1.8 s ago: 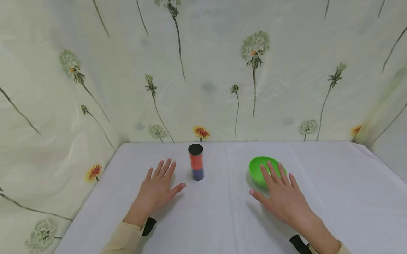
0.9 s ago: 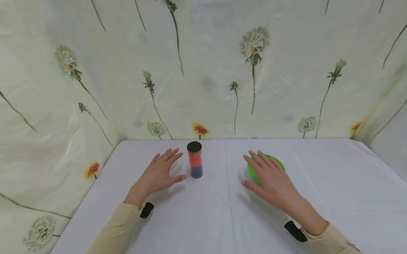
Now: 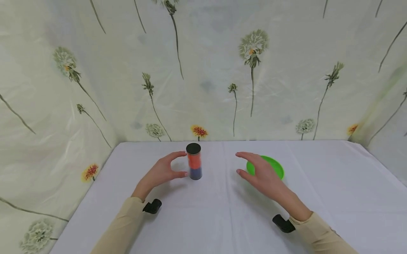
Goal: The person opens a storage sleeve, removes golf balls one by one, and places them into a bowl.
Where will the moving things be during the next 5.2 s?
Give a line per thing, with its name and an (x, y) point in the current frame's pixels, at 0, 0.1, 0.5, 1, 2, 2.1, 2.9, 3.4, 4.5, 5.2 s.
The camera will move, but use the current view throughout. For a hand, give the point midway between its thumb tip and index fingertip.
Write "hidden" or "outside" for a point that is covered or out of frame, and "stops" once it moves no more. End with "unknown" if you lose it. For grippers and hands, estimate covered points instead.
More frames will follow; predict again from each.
black round sleeve cap: (193, 148) (193, 148) (193, 148) (193, 148) (193, 148) (193, 147) (203, 150) (211, 153) (219, 158) (217, 162)
orange golf ball: (194, 157) (194, 157) (194, 157) (194, 157) (194, 157) (193, 156) (200, 157) (205, 158) (211, 161) (210, 164)
left hand: (196, 162) (196, 162) (200, 161) (202, 161) (202, 160) (201, 160) (205, 159) (209, 161) (212, 163) (210, 165)
right hand: (244, 162) (243, 161) (240, 159) (236, 155) (236, 153) (235, 153) (234, 154) (230, 154) (224, 157) (223, 162)

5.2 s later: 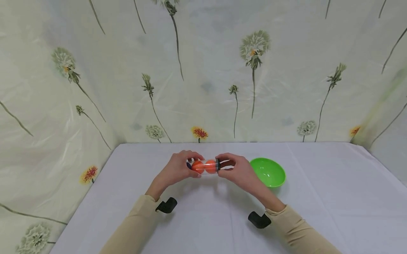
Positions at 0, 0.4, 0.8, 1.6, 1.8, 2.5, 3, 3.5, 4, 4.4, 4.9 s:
orange golf ball: (211, 167) (211, 168) (211, 168) (209, 167) (209, 168) (209, 167) (206, 162) (203, 157) (199, 156) (197, 159) (197, 160)
left hand: (210, 167) (210, 168) (210, 169) (209, 168) (209, 168) (208, 168) (207, 166) (205, 163) (203, 163) (201, 165) (201, 166)

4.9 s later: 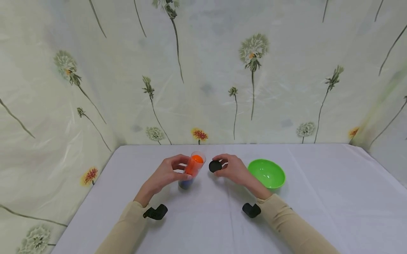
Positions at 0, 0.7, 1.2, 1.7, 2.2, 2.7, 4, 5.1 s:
orange golf ball: (197, 162) (196, 162) (197, 162) (197, 162) (196, 160) (197, 160) (205, 168) (210, 172)

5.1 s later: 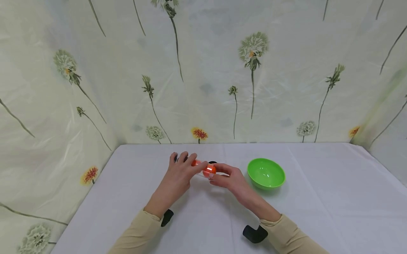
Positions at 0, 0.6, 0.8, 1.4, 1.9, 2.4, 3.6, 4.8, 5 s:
orange golf ball: (210, 171) (216, 169) (216, 169) (219, 171) (230, 167) (243, 164) (265, 169) (262, 172) (262, 174)
orange golf ball: (196, 164) (202, 169) (196, 166) (189, 162) stops
left hand: (206, 168) (206, 167) (205, 167) (201, 164) stops
right hand: (217, 169) (218, 167) (218, 166) (224, 167) (233, 165) (247, 162) (270, 168) (266, 165) (260, 164)

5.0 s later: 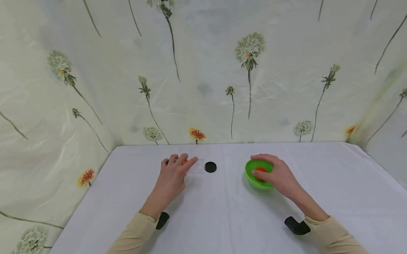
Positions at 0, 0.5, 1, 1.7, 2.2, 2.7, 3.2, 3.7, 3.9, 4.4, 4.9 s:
orange golf ball: (184, 162) (186, 163) (186, 163) (187, 163) (187, 163) (187, 163) (199, 168) (206, 168) (206, 168) (209, 168) (215, 168)
right hand: (258, 164) (243, 162) (229, 162) (217, 164) (213, 164) (211, 165) (212, 166) (213, 166) (213, 166) (216, 166) (221, 165)

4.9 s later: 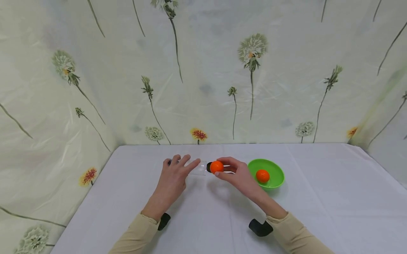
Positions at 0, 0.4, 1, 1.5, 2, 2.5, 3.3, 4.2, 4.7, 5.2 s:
orange golf ball: (217, 168) (222, 167) (234, 163) (246, 162) (257, 161) (270, 165) (274, 171) (270, 180) (270, 180) hidden
right hand: (223, 165) (228, 165) (239, 162) (251, 160) (262, 159) (273, 163) (278, 170) (273, 166) (260, 163) (247, 162)

